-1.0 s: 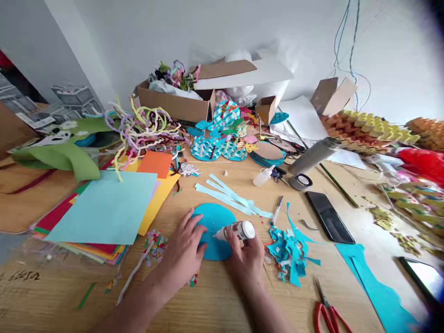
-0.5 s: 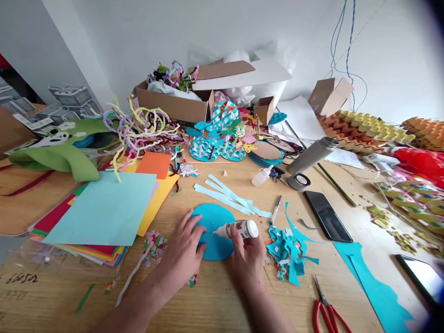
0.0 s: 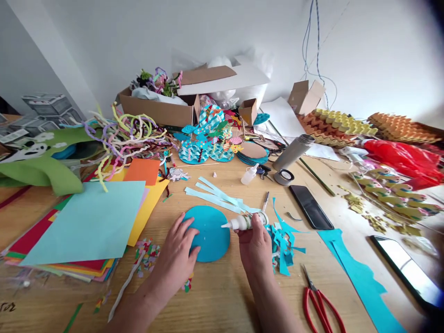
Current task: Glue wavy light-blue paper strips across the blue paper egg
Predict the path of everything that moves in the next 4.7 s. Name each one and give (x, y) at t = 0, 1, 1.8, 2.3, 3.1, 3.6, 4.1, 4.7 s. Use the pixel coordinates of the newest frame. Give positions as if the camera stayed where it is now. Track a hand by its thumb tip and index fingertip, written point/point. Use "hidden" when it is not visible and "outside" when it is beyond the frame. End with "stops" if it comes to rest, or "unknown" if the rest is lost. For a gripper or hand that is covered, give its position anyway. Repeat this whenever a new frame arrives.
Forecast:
white glue bottle: (245, 222) (257, 236) (255, 237) (255, 236) (254, 237) (255, 238) (256, 238) (256, 218)
left hand: (194, 243)/(199, 237) (211, 258)/(214, 255) stops
right hand: (255, 213)/(247, 218) (259, 230)/(256, 234) (250, 232)/(252, 235) (250, 232)/(251, 235) (247, 232)/(250, 235) (249, 233)/(251, 237) (252, 232)/(254, 235) (258, 210)/(254, 220)

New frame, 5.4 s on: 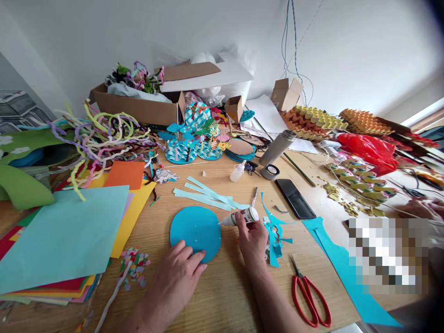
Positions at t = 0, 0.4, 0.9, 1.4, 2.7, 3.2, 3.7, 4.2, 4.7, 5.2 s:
white glue bottle: (241, 217) (241, 217) (240, 218) (240, 218) (240, 218) (244, 217) (235, 218) (230, 220) stops
right hand: (237, 211)/(237, 217) (237, 212)/(238, 216) (237, 212)/(238, 215) (236, 212)/(237, 217) (236, 212)/(237, 217) (249, 209)/(244, 222) (233, 214)/(232, 217) (225, 217)/(226, 220) stops

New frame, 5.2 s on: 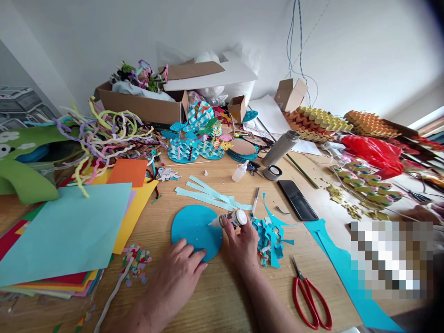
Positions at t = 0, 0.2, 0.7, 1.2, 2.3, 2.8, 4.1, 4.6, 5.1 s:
white glue bottle: (230, 219) (231, 219) (236, 221) (232, 228) hidden (247, 222) (245, 227) (236, 233) (225, 232)
blue paper egg: (197, 234) (197, 234) (197, 234) (197, 234) (197, 234) (197, 236) (191, 242) (194, 239) (193, 235)
left hand: (201, 262)/(207, 255) (202, 261)/(207, 255) (202, 261)/(207, 254) (202, 262)/(207, 255) (202, 263)/(207, 255) (203, 268)/(207, 261) (176, 270)/(180, 260) (187, 269)/(182, 251) (166, 250)/(181, 246)
right hand: (224, 217)/(227, 221) (224, 217)/(227, 221) (237, 216)/(235, 220) (223, 227)/(226, 228) unknown

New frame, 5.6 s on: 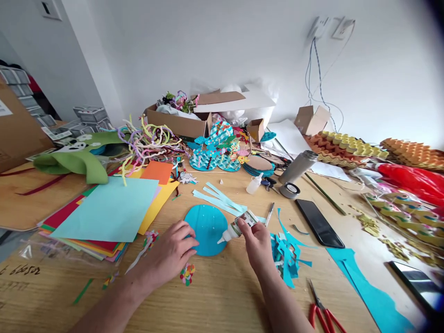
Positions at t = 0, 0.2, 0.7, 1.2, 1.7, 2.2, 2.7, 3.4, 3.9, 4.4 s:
white glue bottle: (237, 228) (234, 228) (233, 230) (232, 231) stops
right hand: (238, 218)/(237, 226) (232, 220)/(232, 228) (229, 224)/(229, 229) (227, 225)/(228, 230) (226, 225)/(228, 230) (224, 227)/(227, 231) (223, 230)/(225, 235) stops

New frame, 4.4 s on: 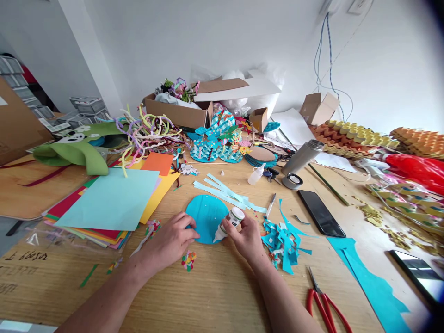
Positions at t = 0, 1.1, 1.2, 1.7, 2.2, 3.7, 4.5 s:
white glue bottle: (230, 223) (229, 218) (224, 219) (220, 222) (218, 224) (218, 224) (223, 220)
left hand: (193, 236)/(201, 240) (190, 230)/(197, 233) stops
right hand: (223, 220)/(226, 225) (232, 208)/(230, 219) (227, 209)/(226, 220) (215, 218)/(217, 224) (211, 221)/(214, 225) (211, 222)/(214, 225) (226, 211)/(224, 219)

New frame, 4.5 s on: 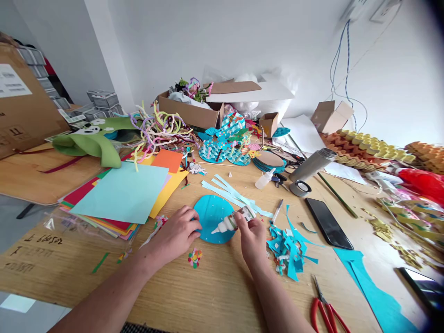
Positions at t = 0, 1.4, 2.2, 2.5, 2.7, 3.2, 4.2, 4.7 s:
white glue bottle: (232, 221) (241, 219) (243, 219) (243, 218) (242, 216) (230, 218) (228, 218) (245, 213)
right hand: (236, 213)/(233, 220) (234, 215)/(236, 220) (236, 214)/(238, 219) (237, 213)/(238, 218) (244, 209)/(241, 218) (225, 214)/(226, 217) (221, 218)/(224, 219) (250, 207)/(245, 212)

